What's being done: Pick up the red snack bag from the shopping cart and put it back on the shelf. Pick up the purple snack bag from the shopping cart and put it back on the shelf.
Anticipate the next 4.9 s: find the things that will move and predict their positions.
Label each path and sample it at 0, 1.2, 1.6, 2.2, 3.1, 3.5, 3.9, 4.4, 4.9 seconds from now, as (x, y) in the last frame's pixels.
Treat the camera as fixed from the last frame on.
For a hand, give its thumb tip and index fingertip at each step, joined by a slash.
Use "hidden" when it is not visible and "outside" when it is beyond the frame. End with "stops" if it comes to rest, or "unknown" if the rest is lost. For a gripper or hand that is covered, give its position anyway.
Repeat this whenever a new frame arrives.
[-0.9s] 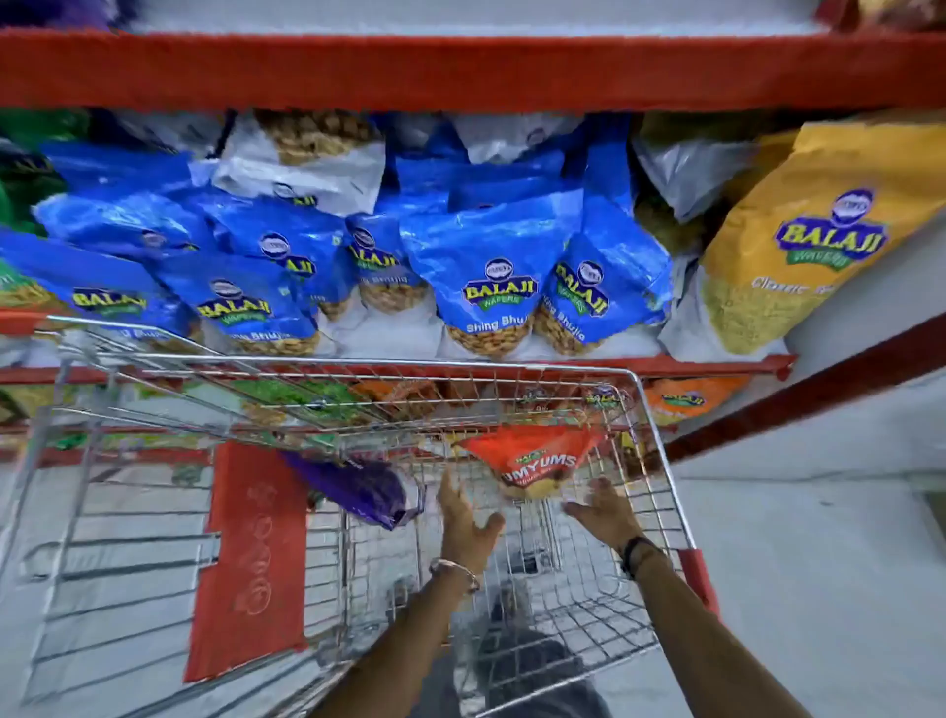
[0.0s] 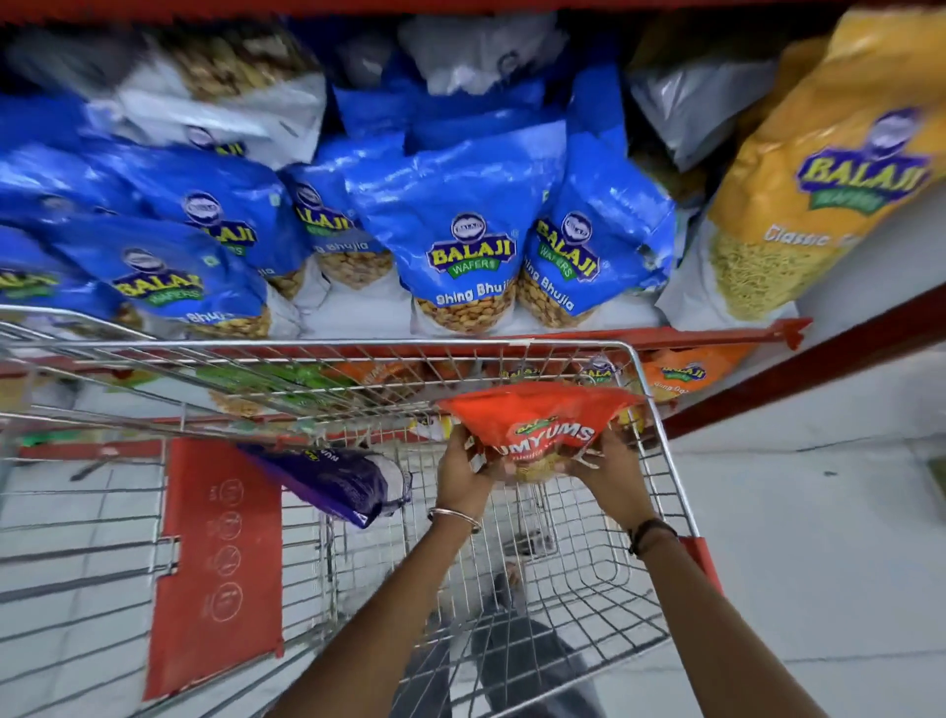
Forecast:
red Numyums snack bag: (538, 429) hidden outside outside outside stops
purple Numyums snack bag: (337, 483) (337, 483) (337, 483) (337, 483) (337, 483) (332, 480) (339, 460) (240, 371) hidden
left hand: (519, 463)/(484, 421) outside outside outside (172, 456)/(183, 432) (283, 471)/(285, 446) (296, 462)/(301, 452) (178, 368)/(174, 388) unknown
right hand: (558, 464)/(572, 426) outside outside outside (353, 518)/(401, 451) (362, 520)/(370, 497) (394, 477)/(389, 470) (365, 362)/(358, 377) unknown

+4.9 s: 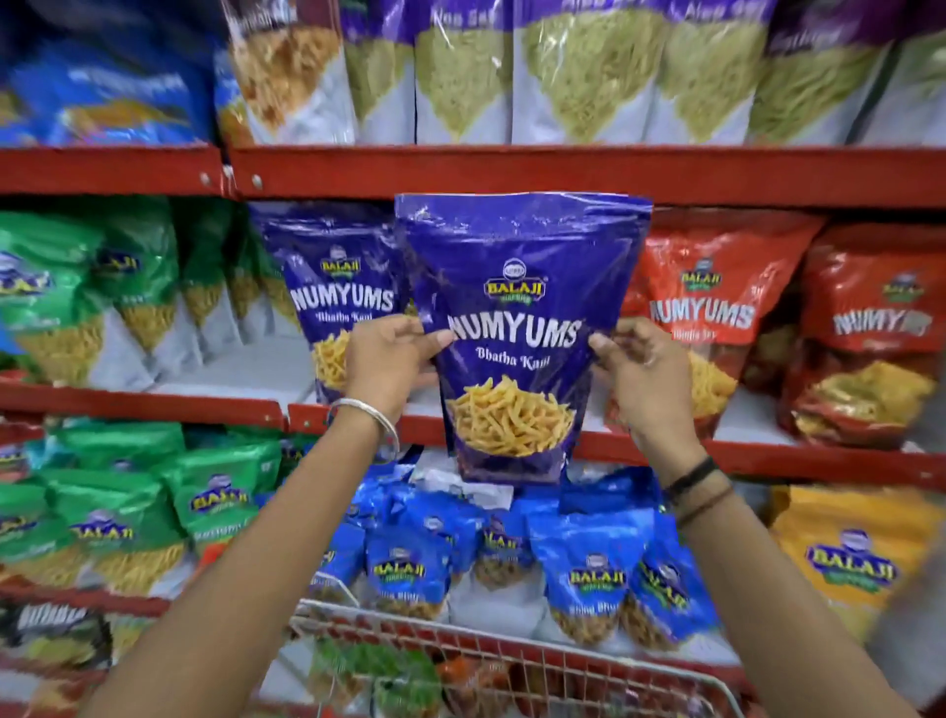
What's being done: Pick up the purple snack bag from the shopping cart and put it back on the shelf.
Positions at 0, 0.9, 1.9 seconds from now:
purple Numyums snack bag: (516, 335) (511, 300) (506, 317)
left hand: (449, 335)/(434, 336) (453, 290)/(454, 287) (429, 339)/(446, 327)
right hand: (594, 334)/(597, 337) (562, 300)/(565, 295) (576, 350)/(548, 363)

